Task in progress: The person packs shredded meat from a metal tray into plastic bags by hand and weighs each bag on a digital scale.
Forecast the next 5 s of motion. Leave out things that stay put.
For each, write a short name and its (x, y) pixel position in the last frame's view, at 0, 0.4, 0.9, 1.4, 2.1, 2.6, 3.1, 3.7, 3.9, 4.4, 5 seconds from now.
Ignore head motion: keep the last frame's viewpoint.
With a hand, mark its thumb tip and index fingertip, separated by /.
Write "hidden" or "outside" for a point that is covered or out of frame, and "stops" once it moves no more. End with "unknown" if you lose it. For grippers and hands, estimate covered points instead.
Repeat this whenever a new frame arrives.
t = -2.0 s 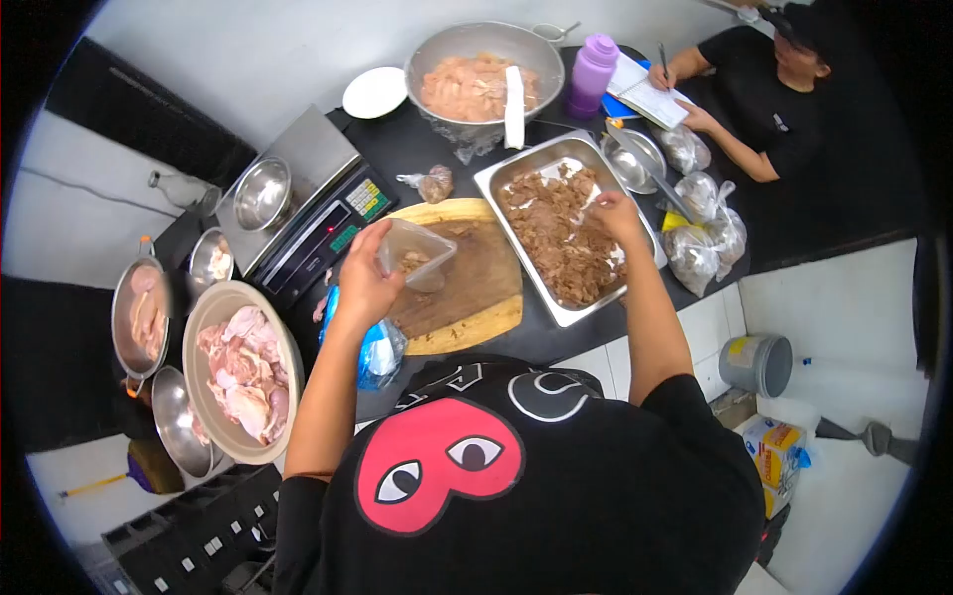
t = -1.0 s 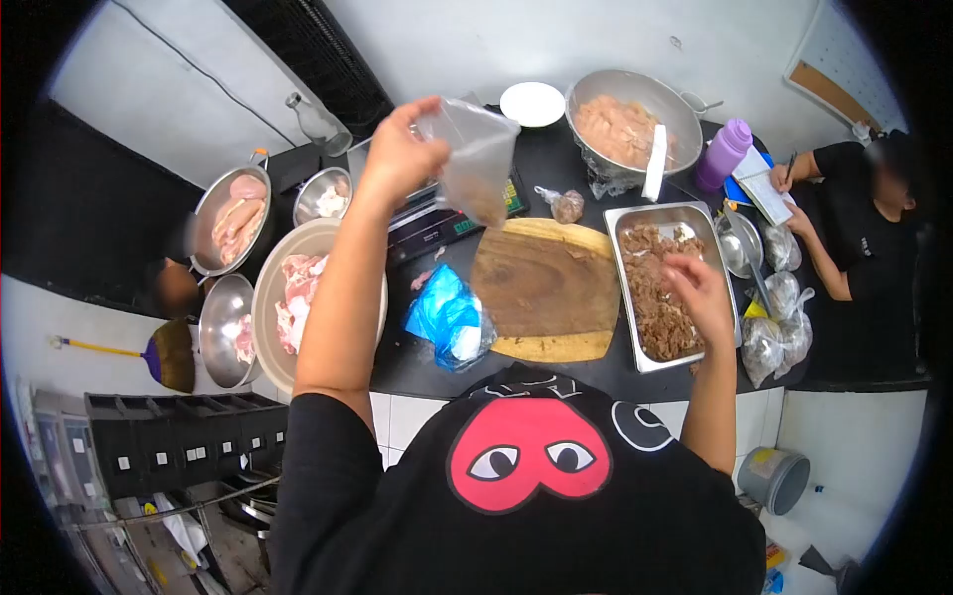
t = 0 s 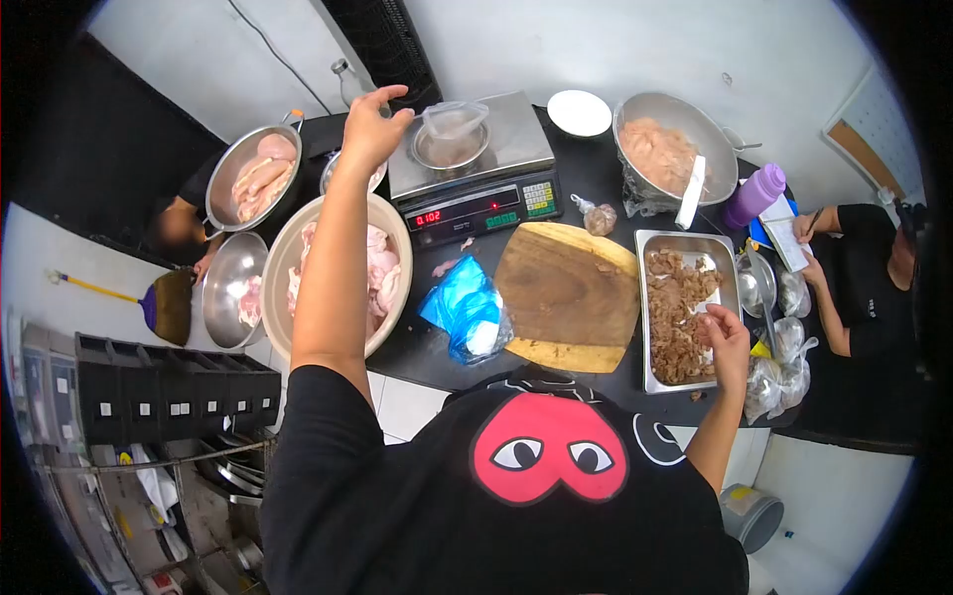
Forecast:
left hand: (408, 115)/(403, 95) (411, 106)/(407, 84) (442, 121)/(445, 111) (439, 152)/(435, 122) (431, 160)/(424, 122) (376, 213)/(365, 185) (383, 318)/(378, 295) stops
right hand: (707, 320)/(707, 308) (705, 322)/(706, 310) (701, 323)/(702, 313) (647, 257)/(644, 247) (458, 154)/(455, 152) (433, 143)/(440, 140) (438, 152)/(436, 151) (445, 140)/(445, 138) stops

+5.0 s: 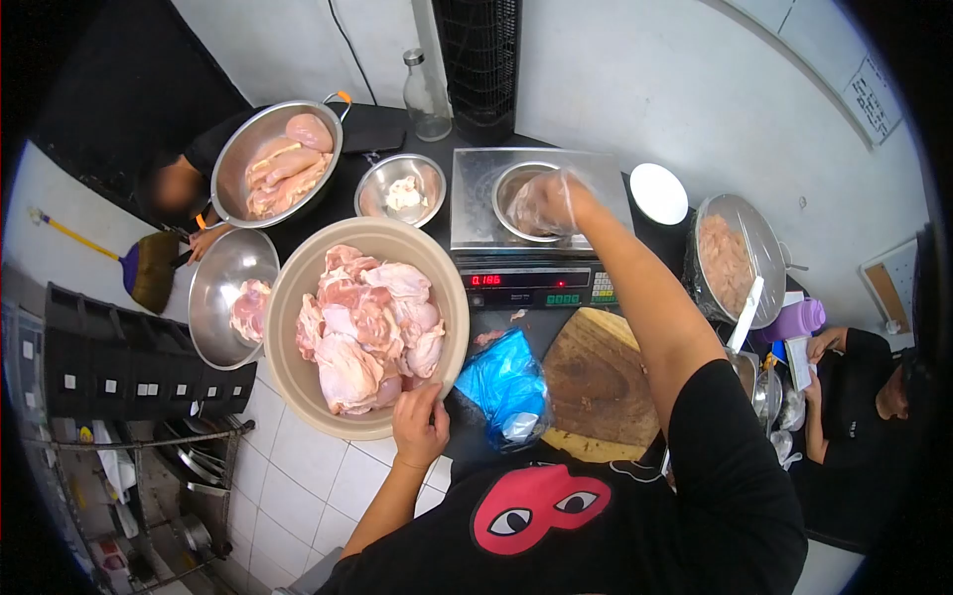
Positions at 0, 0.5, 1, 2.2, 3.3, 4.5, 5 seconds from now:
clear plastic bag with shredded meat: (539, 204) (535, 204) (542, 202) (560, 221) (570, 221) (643, 427) (645, 448)
left hand: (438, 403)/(438, 387) (438, 403)/(441, 389) (439, 402)/(445, 390) (442, 408)/(448, 398) (560, 231)/(558, 208) (624, 426)/(655, 402) (615, 446)/(651, 421)
right hand: (537, 204)/(542, 200) (535, 205)/(538, 197) (537, 212)/(544, 203) (706, 419)/(705, 407) (718, 456)/(722, 449) (654, 454)/(642, 436) (664, 485)/(654, 465)

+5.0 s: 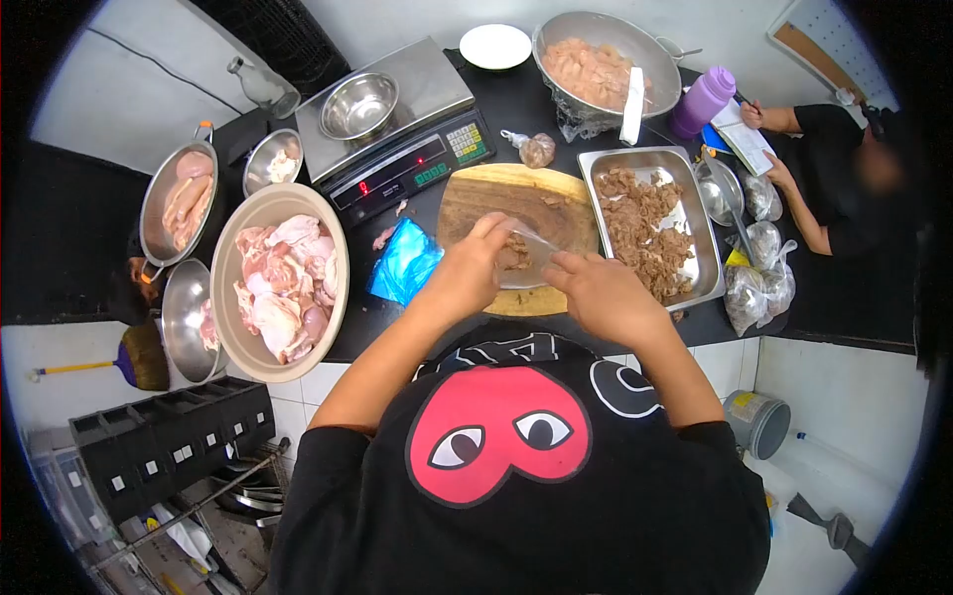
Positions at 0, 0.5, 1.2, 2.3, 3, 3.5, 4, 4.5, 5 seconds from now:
clear plastic bag with shredded meat: (521, 256) (537, 247) (502, 237) (497, 242) (520, 236) (364, 93) (347, 100) (335, 104) (343, 103)
left hand: (491, 268)/(516, 226) (518, 259)/(535, 214) (515, 262)/(531, 225) (519, 266)/(536, 230) (501, 245)/(511, 206) (341, 75)/(339, 38) (329, 99)/(326, 71) (289, 124)/(289, 99) (313, 134)/(321, 88)
right hand: (578, 294)/(556, 276) (548, 262)/(529, 255) (512, 244)/(519, 241) (512, 250)/(515, 243) (540, 249)/(533, 235) (643, 251)/(641, 234) (653, 250)/(655, 242) (661, 241)/(667, 237) (663, 253)/(667, 239)

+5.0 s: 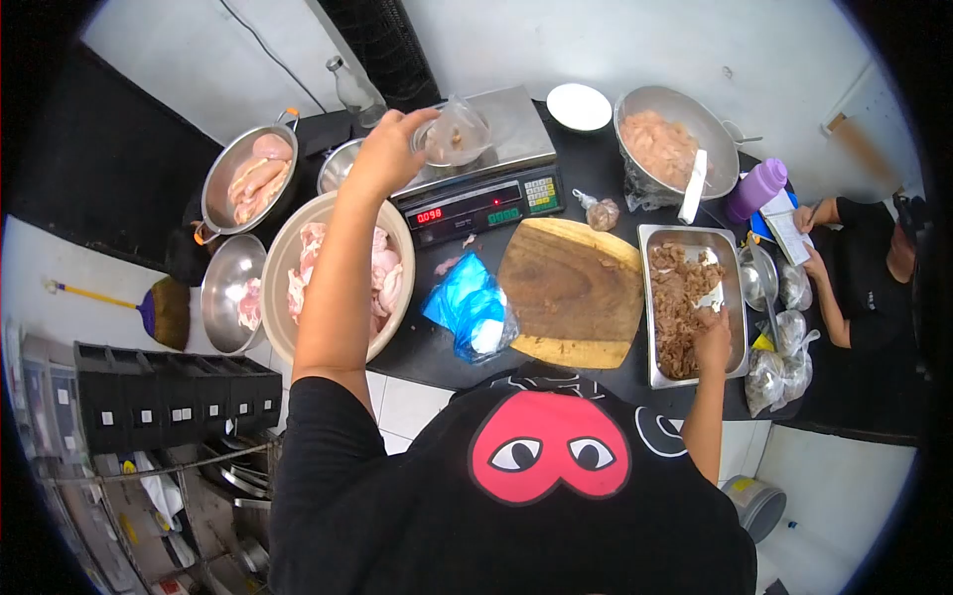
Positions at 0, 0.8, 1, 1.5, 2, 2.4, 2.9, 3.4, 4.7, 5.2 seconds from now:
clear plastic bag with shredded meat: (454, 134) (508, 138) (569, 204) (593, 248) (587, 274) (582, 257) (566, 271) (537, 284) (564, 232) (552, 242)
left hand: (418, 154)/(435, 114) (469, 99)/(474, 93) (530, 162)/(533, 150) (566, 190)/(567, 178) (616, 301)/(623, 257) (607, 263)/(609, 264) (553, 283)/(545, 303) (529, 279)/(531, 277) (568, 248)/(563, 240) (537, 215)/(532, 217)
right hand: (698, 328)/(704, 315) (661, 283)/(681, 221) (617, 237)/(599, 168) (581, 234)/(577, 212) (545, 199)/(551, 194) (563, 173)/(563, 176) (645, 228)/(643, 164) (549, 296)/(543, 294) (579, 258)/(586, 231) (552, 265)/(546, 238)

